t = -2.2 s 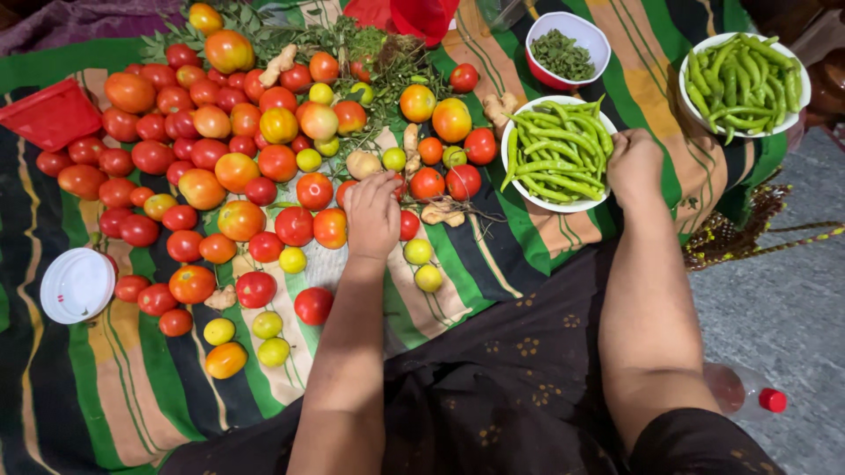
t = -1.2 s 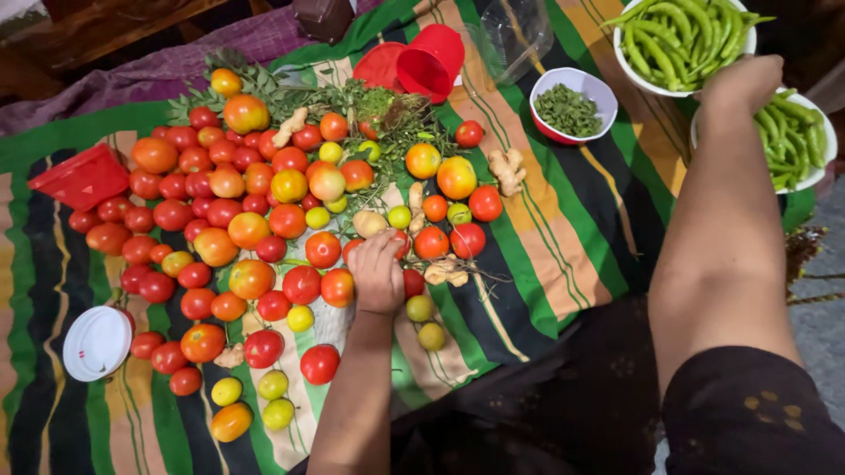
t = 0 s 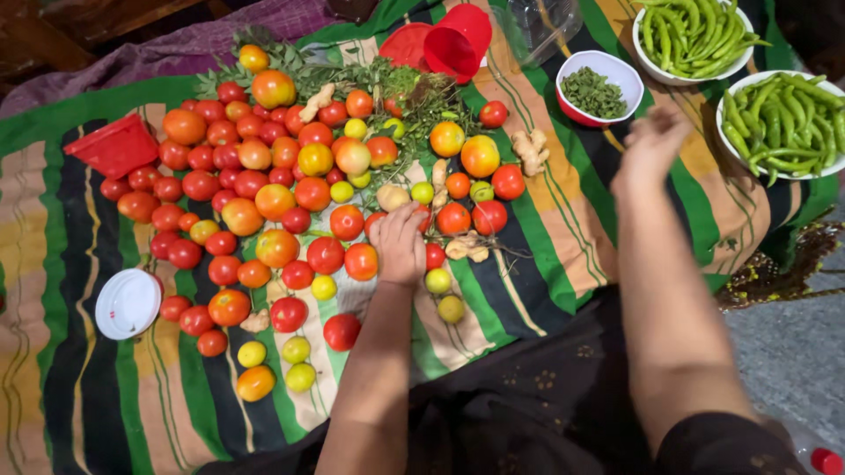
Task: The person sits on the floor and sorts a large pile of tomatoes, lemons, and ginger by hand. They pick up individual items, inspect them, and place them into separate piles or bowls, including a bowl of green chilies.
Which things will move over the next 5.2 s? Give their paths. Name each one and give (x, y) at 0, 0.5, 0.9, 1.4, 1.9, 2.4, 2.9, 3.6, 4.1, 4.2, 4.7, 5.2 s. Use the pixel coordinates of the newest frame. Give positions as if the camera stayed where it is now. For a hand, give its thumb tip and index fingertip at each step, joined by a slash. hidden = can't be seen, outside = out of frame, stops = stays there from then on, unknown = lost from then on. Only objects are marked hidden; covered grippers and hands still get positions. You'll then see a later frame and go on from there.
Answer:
yellow lemon: (438, 281) (438, 281) (438, 281) (438, 281) (438, 281) (438, 281) (436, 247) hidden hidden hidden hidden (423, 284)
yellow-green lemon: (452, 309) (452, 309) (452, 309) (452, 309) (452, 309) (452, 309) (446, 299) (438, 283) (438, 280) (435, 280) (437, 305) (437, 305)
thin dry herb stem: (507, 257) hidden hidden hidden (597, 154) (592, 175) stops
left hand: (418, 234)/(423, 214) (409, 232)/(406, 215) (403, 231)/(401, 215) (408, 237)/(408, 215) (410, 242)/(407, 218) (408, 244)/(405, 220) (405, 247)/(405, 224) (336, 248)/(316, 224) (355, 261)/(322, 232) (351, 260)/(319, 232) (241, 227)/(219, 212) (167, 162)/(141, 142)
right hand: (643, 123)/(660, 110) (466, 239)/(475, 211) (428, 293)/(420, 261) (443, 252)/(457, 225) (603, 151)/(602, 141) (483, 219)/(487, 194) (429, 283)/(426, 278) (425, 301)/(412, 270) (427, 290)/(417, 264) (425, 290)/(416, 263) (364, 278)/(351, 250) (363, 286)/(347, 272)

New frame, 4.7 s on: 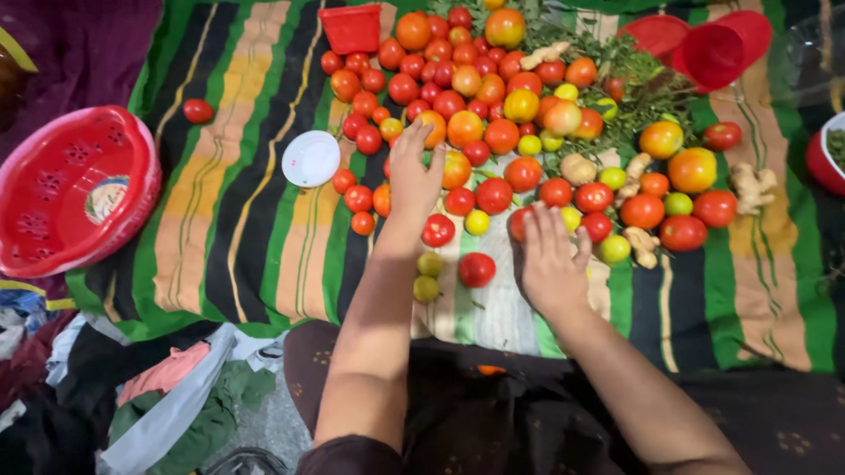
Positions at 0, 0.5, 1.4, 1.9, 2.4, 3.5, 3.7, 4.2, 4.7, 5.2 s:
small red plastic container: (351, 28) (351, 28) (410, 13) (486, 183) (600, 228) (778, 272) (781, 279) stops
yellow lemon: hidden (575, 279) (575, 279) (575, 279) (575, 279) (564, 275) (577, 267) (619, 260) (581, 252) (596, 265)
left hand: (441, 147)/(430, 125) (388, 63)/(377, 35) (412, 49)/(417, 30) (457, 228)/(462, 219) (548, 277)/(572, 272) (572, 293)/(575, 259) (584, 277)/(593, 251) (612, 288)/(612, 251) (588, 266)/(585, 235) (588, 268)/(592, 252)
right hand: (526, 246)/(532, 213) (519, 252)/(512, 232) (520, 269)/(506, 245) (525, 266)/(521, 252) (603, 287)/(623, 246) (775, 312)/outside (689, 300)/(759, 264) (650, 256)/(612, 249) (579, 294)/(590, 247) (593, 282)/(606, 246)

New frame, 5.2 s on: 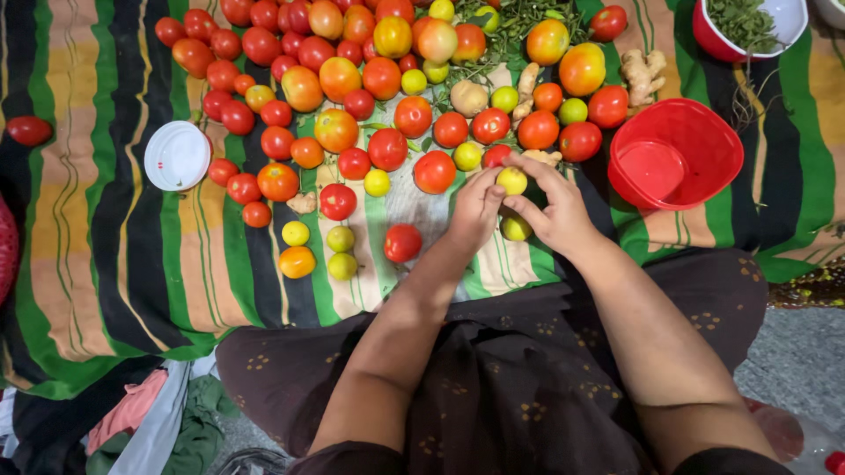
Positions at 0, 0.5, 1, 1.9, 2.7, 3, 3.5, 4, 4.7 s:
yellow lemon: (512, 181) (533, 164) (517, 174) (487, 178) (500, 157) (506, 149) (462, 132) (505, 149) (568, 174)
yellow-green lemon: (516, 227) (516, 227) (516, 227) (516, 227) (516, 227) (516, 227) (514, 184) stops
left hand: (504, 186)/(507, 168) (514, 188)/(502, 158) (504, 183)/(503, 172) (463, 156)/(494, 148) (459, 131)/(499, 108) (501, 142)/(508, 122) (439, 94)/(474, 123) (521, 129)/(541, 101) (573, 177)/(562, 135)
right hand: (509, 200)/(513, 159) (557, 156)/(523, 160) (531, 176)/(515, 157) (494, 184)/(496, 140) (471, 218)/(472, 157) (513, 181)/(557, 101) (509, 208)/(509, 164) (525, 220)/(524, 165) (627, 140)/(617, 89)

